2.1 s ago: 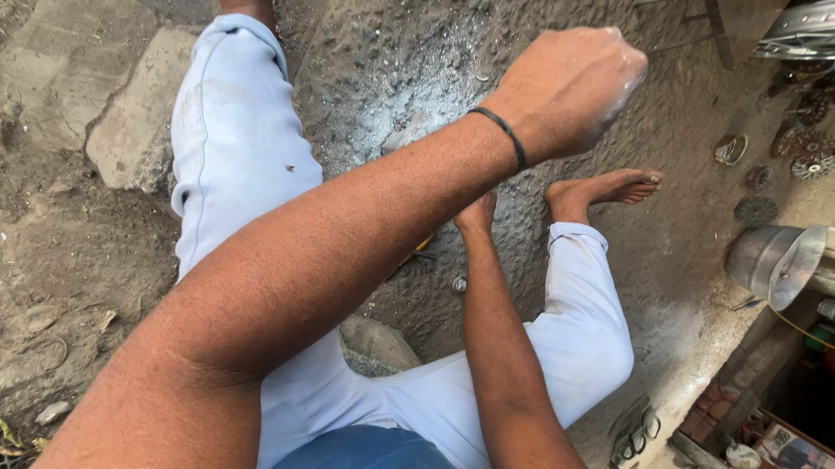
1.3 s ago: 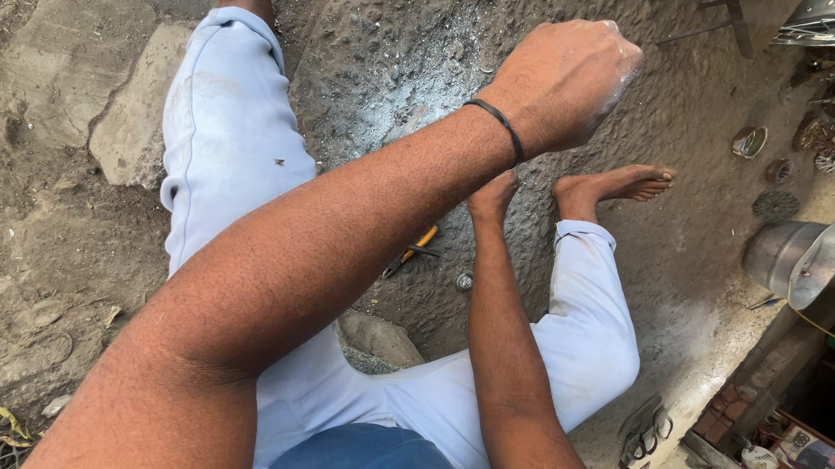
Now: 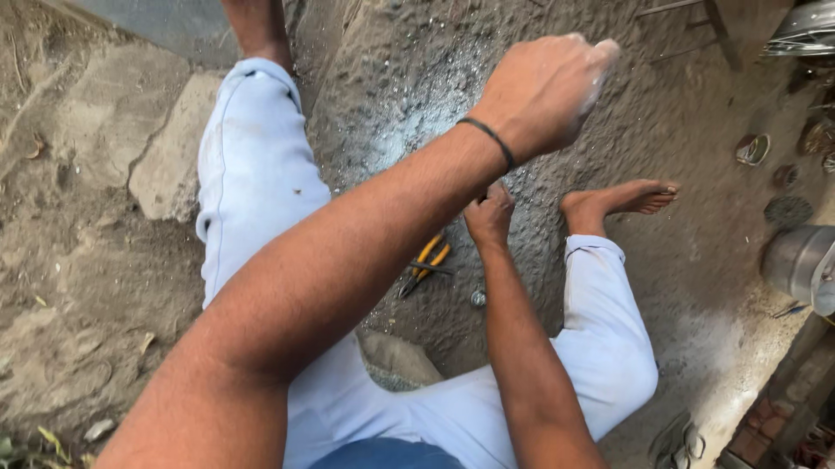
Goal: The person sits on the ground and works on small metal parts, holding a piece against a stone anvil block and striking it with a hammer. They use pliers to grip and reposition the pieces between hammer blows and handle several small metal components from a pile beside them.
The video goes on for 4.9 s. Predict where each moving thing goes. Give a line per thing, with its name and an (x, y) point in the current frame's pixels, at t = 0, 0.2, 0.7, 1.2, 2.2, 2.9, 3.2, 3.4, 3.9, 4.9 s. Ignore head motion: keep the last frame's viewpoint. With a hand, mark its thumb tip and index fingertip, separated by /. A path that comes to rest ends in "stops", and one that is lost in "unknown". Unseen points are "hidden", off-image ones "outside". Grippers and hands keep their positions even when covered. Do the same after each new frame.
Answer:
small dark metal stem piece: (481, 197) (481, 195) (466, 200) (471, 193) (466, 202) (478, 175) (483, 172) (482, 174) (483, 176) (495, 163)
left hand: (570, 83)/(584, 67) (568, 76)/(578, 66) (568, 81)/(571, 71) (566, 80)/(570, 76) (566, 92)/(570, 88) (528, 101)/(532, 100) (525, 108)/(517, 116) (518, 120)/(510, 125) (486, 149)/(488, 141) (488, 138)/(487, 132)
right hand: (462, 190)/(469, 186) (466, 189)/(473, 183) (460, 194)/(465, 187) (466, 190)/(471, 189) (450, 198)/(459, 195) (483, 172)/(484, 165) (488, 168)/(490, 164) (490, 165)/(490, 159) (494, 165)/(490, 156) (507, 162)/(509, 152)

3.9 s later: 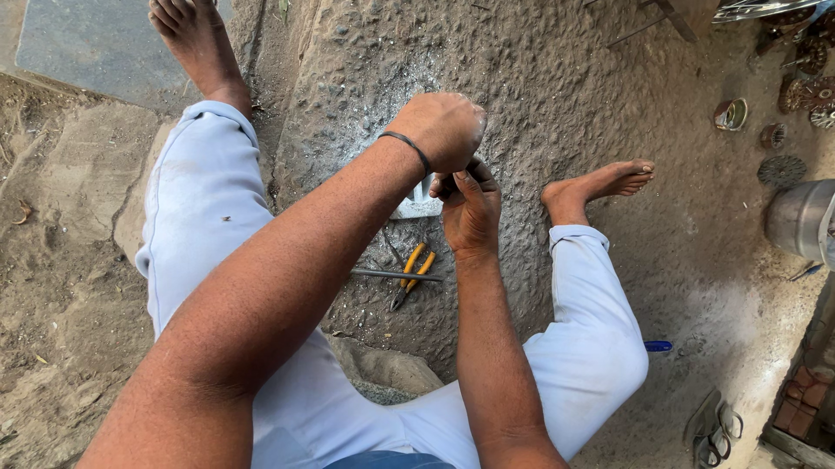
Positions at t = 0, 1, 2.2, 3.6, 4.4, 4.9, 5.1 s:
small hammer with metal handle: (374, 274) (374, 274) (374, 274) (376, 255) (447, 197) (447, 197) (431, 199)
small dark metal stem piece: (451, 180) (460, 165) (470, 159) hidden (405, 178) stops
left hand: (450, 153)/(452, 145) (451, 142)/(449, 137) (465, 154)/(466, 147) (410, 149)/(417, 151) (396, 178)/(393, 178) stops
right hand: (458, 167)/(453, 159) (470, 162)/(471, 152) (493, 160)/(486, 154) (376, 263)/(383, 269) (435, 213)/(429, 219) (435, 213)/(429, 215) (423, 211)/(427, 221)

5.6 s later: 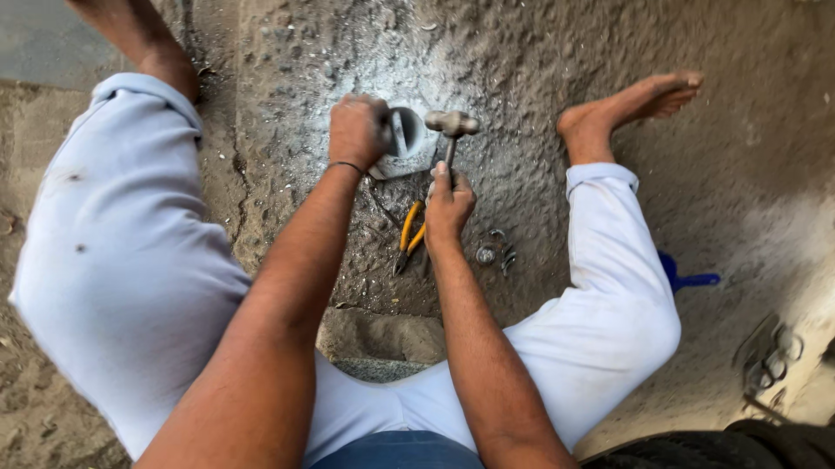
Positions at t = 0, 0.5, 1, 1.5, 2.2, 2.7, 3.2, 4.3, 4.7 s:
small hammer with metal handle: (450, 154) (439, 207) (443, 208) (443, 208) (443, 208) hidden hidden (446, 204) (464, 176)
hexagonal grey anvil block: (401, 138) (401, 138) (399, 131) (420, 108) (430, 114) (396, 133) (393, 145) stops
small dark metal stem piece: (389, 120) (345, 101) hidden hidden hidden hidden hidden (389, 51) (365, 87)
left hand: (387, 119)/(384, 120) (356, 103)/(351, 107) (326, 87)/(321, 95) (350, 104)/(350, 101) (346, 91)/(343, 87) (420, 17)/(409, 10) (381, 80)/(380, 74) (385, 68)/(384, 54) (353, 93)/(354, 83)
right hand: (442, 164)/(432, 175) (435, 191)/(446, 195) (341, 147)/(381, 137) (421, 98)/(437, 107) (436, 100)/(463, 118) (373, 151)/(398, 136) (429, 127)/(445, 130) (427, 201)/(447, 205) (453, 168)/(453, 179)

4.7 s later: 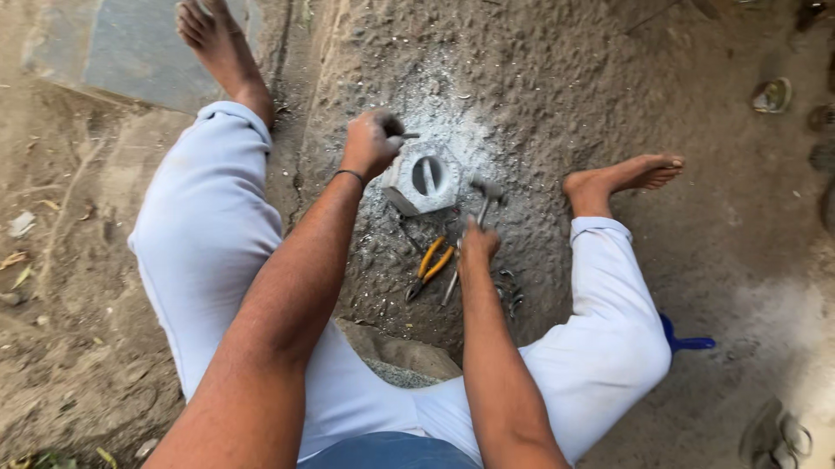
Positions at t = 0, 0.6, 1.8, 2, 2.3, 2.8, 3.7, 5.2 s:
small hammer with metal handle: (480, 219) (459, 188) (468, 166) (424, 200) (463, 171) (441, 194) (427, 192) (439, 193)
small dark metal stem piece: (406, 135) (404, 174) stops
left hand: (395, 139)/(397, 131) (395, 176)/(401, 170) stops
right hand: (470, 214)/(469, 224) (451, 202)/(442, 220) (451, 188)/(445, 207) (418, 203)/(416, 219) (449, 190)/(443, 209) (434, 202)/(432, 220) (423, 197)/(420, 217) (429, 204)/(422, 217)

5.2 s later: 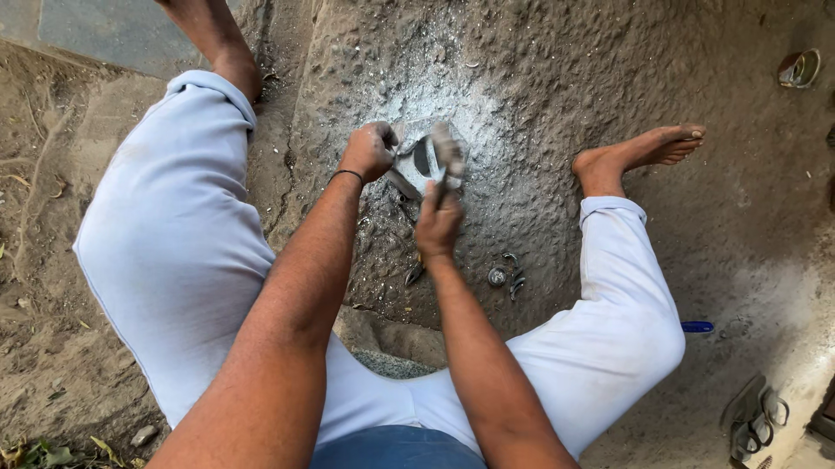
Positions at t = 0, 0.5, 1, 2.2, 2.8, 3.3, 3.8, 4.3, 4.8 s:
small hammer with metal handle: (442, 176) (400, 227) (403, 240) stops
small dark metal stem piece: (399, 154) (408, 146) (425, 147) (453, 178) (439, 179) (462, 139) (487, 120) (483, 152) (455, 169)
left hand: (392, 157)/(395, 147) (401, 155)/(394, 147) (411, 149)/(413, 140) (500, 60)/(502, 54) (463, 91)/(467, 85) (454, 122)/(435, 118) (474, 126)/(481, 113) (454, 107)/(453, 65) (455, 85)/(454, 62)
right hand: (430, 184)/(423, 197) (381, 229)/(386, 242) (445, 169)/(443, 167) (447, 176)/(453, 177) (434, 171)/(441, 172) (449, 138)/(458, 147) (496, 138)/(502, 124) (461, 145)/(469, 148) (444, 166)/(449, 162)

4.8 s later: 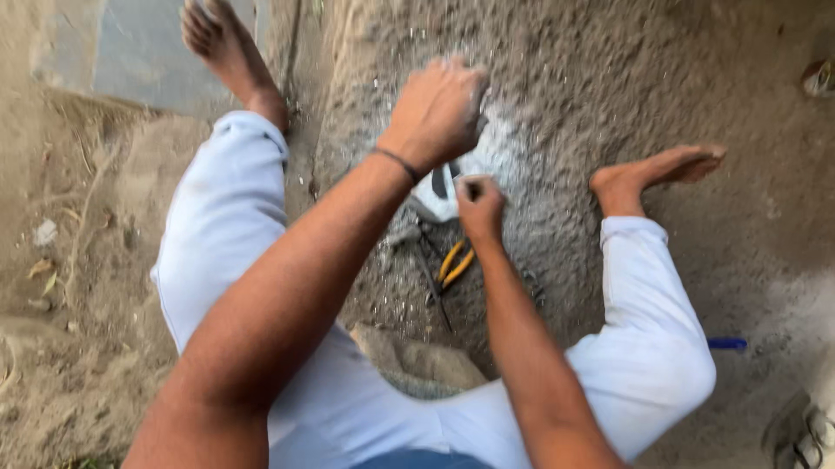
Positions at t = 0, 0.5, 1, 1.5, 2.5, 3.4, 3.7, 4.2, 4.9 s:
small dark metal stem piece: (472, 190) (458, 206) (472, 201) (460, 205) (472, 200) (472, 198) (503, 152) (516, 152) (520, 162)
left hand: (471, 116)/(469, 95) (471, 109)/(467, 99) (474, 109)/(472, 97) (463, 112)/(454, 107) (457, 114)/(467, 96) (448, 120)/(452, 121) (490, 157)/(500, 140) (500, 153)/(508, 140) (511, 136)/(524, 124)
right hand: (461, 188)/(466, 184) (453, 200)/(459, 200) (456, 197)/(462, 193) (454, 199)/(460, 197) (457, 197)/(460, 196) (459, 191)/(464, 191) (497, 159)/(506, 158) (515, 160)/(526, 153) (529, 164)/(535, 152)

